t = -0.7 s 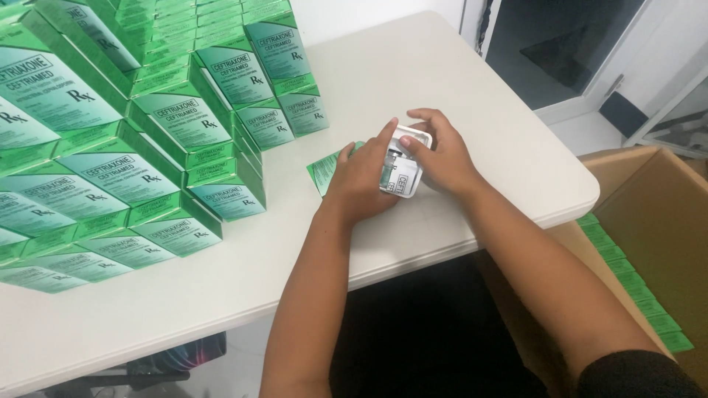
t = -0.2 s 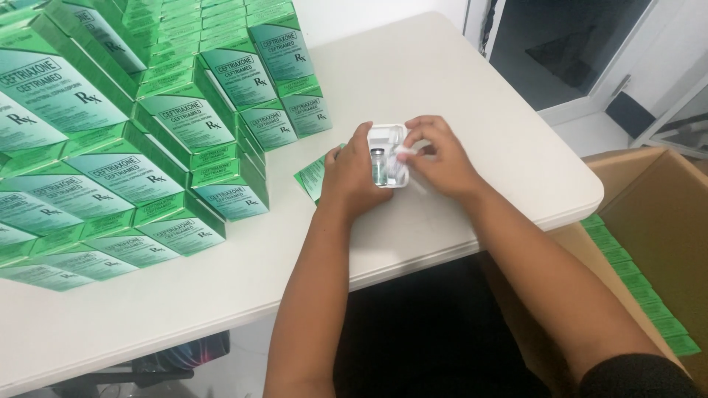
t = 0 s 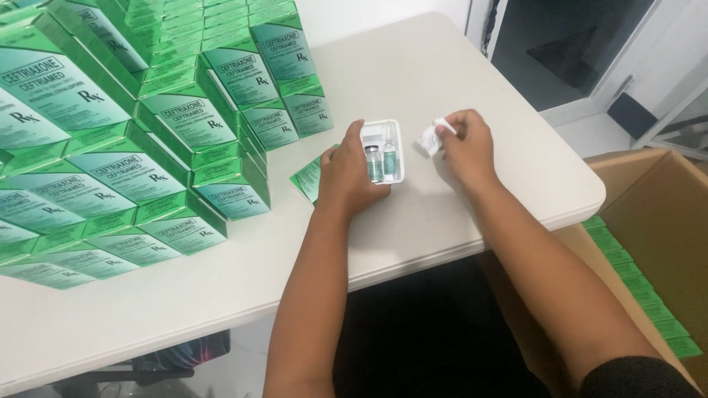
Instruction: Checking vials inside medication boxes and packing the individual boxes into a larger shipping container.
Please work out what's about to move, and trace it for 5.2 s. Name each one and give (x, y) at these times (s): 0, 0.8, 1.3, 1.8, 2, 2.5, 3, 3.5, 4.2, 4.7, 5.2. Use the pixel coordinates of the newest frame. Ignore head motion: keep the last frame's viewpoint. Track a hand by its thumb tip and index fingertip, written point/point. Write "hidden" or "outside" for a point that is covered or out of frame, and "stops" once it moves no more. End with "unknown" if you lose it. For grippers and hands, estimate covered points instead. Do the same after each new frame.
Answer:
white plastic tray: (381, 153) (393, 161) (396, 165) (402, 167) (401, 169) (398, 166) stops
folded white paper leaflet: (433, 137) hidden hidden hidden hidden hidden (423, 163) (423, 163) (429, 144) (433, 131) (401, 166)
glass vial with dark cap: (374, 164) (392, 171) (407, 161) (394, 166) (393, 174) (391, 174) (388, 174) stops
clear glass ampoule: (389, 159) (399, 172) (406, 180) (410, 180) (408, 182) (405, 177) (407, 167) (409, 170) (403, 171) (400, 170) hidden
left hand: (389, 187)/(359, 121) (401, 193)/(369, 130) (401, 194)/(374, 133) (404, 198)/(382, 133) (403, 199)/(382, 134) (401, 194)/(377, 132) (399, 196)/(374, 134) (401, 197)/(378, 135) (399, 195)/(375, 134) stops
right hand: (435, 129)/(439, 125) (389, 164)/(397, 153) (409, 138)/(413, 132) (391, 148)/(406, 143) (388, 160)/(400, 152) (398, 151)/(405, 148) (416, 144)/(419, 115) (416, 143)/(416, 116) (410, 153)/(412, 122) (438, 139)/(447, 130) (402, 167)/(396, 153)

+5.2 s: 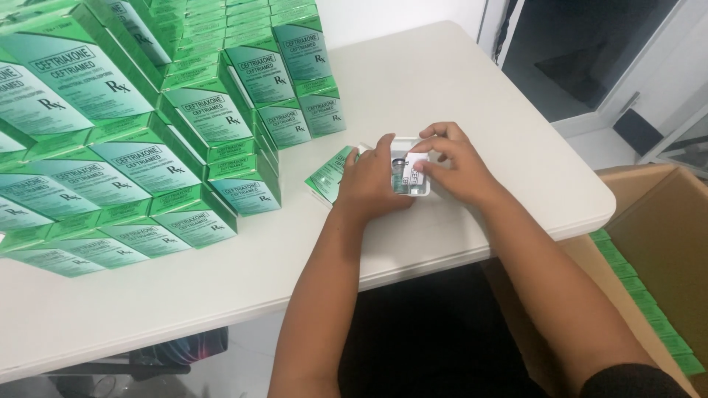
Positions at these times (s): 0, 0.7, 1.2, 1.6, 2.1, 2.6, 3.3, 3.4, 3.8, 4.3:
green ceftriaxone medication box: (332, 176) (346, 172) (366, 171) (368, 172) (371, 172) (397, 158) (397, 160) (397, 159) (396, 166) (524, 184)
white plastic tray: (409, 167) (426, 156) (425, 151) (414, 154) (403, 154) hidden hidden hidden hidden hidden
glass vial with dark cap: (398, 175) (417, 156) hidden hidden hidden hidden hidden hidden hidden hidden
left hand: (412, 197)/(388, 135) (374, 154)/(363, 134) (400, 182)/(389, 155) (406, 190)/(390, 152) (404, 182)/(394, 144) (410, 171)/(399, 136) (422, 177)/(406, 135) (423, 175)/(405, 135) (416, 188)/(396, 131) (541, 185)/(514, 140)
right hand: (415, 170)/(410, 156) (420, 166)/(432, 139) (424, 148)/(436, 137) (411, 161)/(430, 135) (404, 173)/(403, 164) (426, 151)/(417, 126) (421, 162)/(403, 136) (419, 162)/(403, 136) (422, 173)/(399, 137) (503, 211)/(524, 140)

